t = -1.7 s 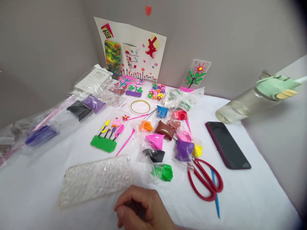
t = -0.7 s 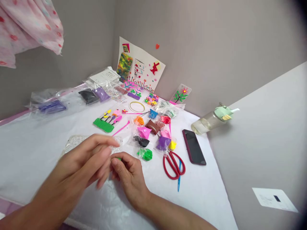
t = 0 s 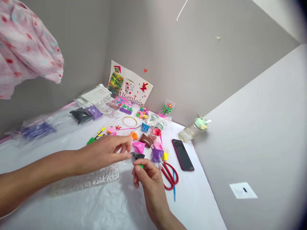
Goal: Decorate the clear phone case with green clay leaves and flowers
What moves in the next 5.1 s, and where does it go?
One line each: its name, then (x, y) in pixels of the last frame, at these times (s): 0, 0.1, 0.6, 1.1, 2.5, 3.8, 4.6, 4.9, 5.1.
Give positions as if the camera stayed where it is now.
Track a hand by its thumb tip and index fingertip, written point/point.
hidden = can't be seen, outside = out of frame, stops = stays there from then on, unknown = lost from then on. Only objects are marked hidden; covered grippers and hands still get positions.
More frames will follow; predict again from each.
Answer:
clear textured phone case: (86, 179) (91, 176) (97, 178) (95, 171) stops
small lump of green clay: (141, 167) (140, 167) (123, 166) (115, 171) (118, 175) (116, 176) (117, 175) (118, 174) (118, 173)
left hand: (131, 153)/(127, 155) (113, 164)/(112, 158) (110, 172)/(119, 167) (113, 171)/(114, 177) (109, 152)/(108, 160) (109, 159)/(108, 163) (108, 161)/(109, 166) (108, 159)/(112, 163) (109, 161)/(114, 159)
right hand: (135, 164)/(132, 164) (135, 166)/(134, 163) (118, 166)/(120, 164) (114, 168)/(114, 174) (114, 177)/(112, 177) (115, 174)/(111, 176) (115, 174)/(115, 174) stops

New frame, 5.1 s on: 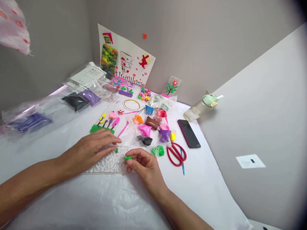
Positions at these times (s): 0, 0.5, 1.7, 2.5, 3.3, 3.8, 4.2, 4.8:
green clay leaf: hidden hidden hidden hidden hidden (113, 144) (114, 148) (115, 152)
left hand: (116, 147)/(121, 145) (123, 160)/(126, 162) (116, 143)/(114, 147) (116, 143)/(110, 150) (116, 147)/(113, 151) (115, 145)/(117, 146) unknown
right hand: (125, 160)/(125, 157) (125, 160)/(124, 160) (124, 163)/(124, 161) (125, 162)/(124, 162) stops

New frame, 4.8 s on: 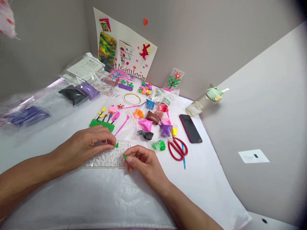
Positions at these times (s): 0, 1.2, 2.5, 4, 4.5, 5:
green clay leaf: hidden hidden (114, 137) hidden hidden (109, 148)
left hand: (114, 144)/(113, 148) (119, 150)/(124, 146) (115, 140)/(118, 139) (105, 136)/(105, 139) unknown
right hand: (124, 158)/(123, 158) (125, 157)/(127, 153) (122, 160)/(124, 161) (124, 160)/(124, 161) (123, 161)/(122, 164) (123, 162)/(122, 164)

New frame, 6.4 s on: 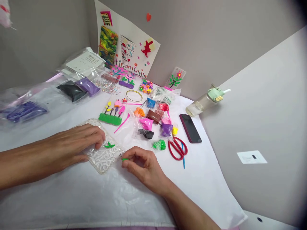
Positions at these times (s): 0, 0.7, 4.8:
clear textured phone case: (98, 147) (93, 140) (93, 140)
left hand: (91, 147)/(98, 152) (115, 157)/(123, 160) (98, 160)/(96, 151)
right hand: (119, 164)/(121, 165) (118, 165)/(116, 159) (119, 163)/(120, 158)

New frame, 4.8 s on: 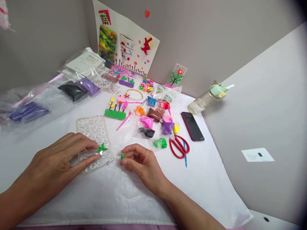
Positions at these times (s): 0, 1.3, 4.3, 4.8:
small lump of green clay: (122, 157) (117, 173) (123, 167) hidden
green clay leaf: (99, 151) hidden (93, 166) (93, 166)
left hand: (99, 159)/(97, 150) (99, 161)/(105, 158) unknown
right hand: (119, 161)/(121, 157) (116, 177)/(116, 171) (117, 162)/(123, 166) (117, 163)/(123, 166)

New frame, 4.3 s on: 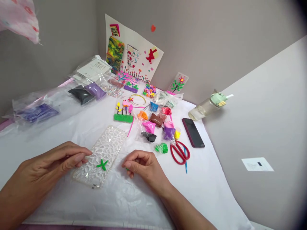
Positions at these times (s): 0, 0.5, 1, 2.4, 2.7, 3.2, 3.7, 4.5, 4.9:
small lump of green clay: (127, 169) hidden hidden hidden (127, 171) (127, 171) (134, 161) (144, 103) (154, 142)
green clay leaf: hidden hidden hidden (98, 172) (99, 171) hidden hidden (88, 173) hidden
plastic bag of green clay: (162, 148) (162, 148) (162, 148) (162, 148) (162, 148) (162, 148) (162, 148) (161, 149) (157, 140)
right hand: (122, 164)/(126, 169) (122, 165)/(126, 168) (121, 165)/(126, 169) (121, 167)/(125, 172) (123, 163)/(125, 171) (124, 165)/(125, 169) (136, 159)/(133, 159) (165, 158)/(162, 148) (153, 150)/(156, 143)

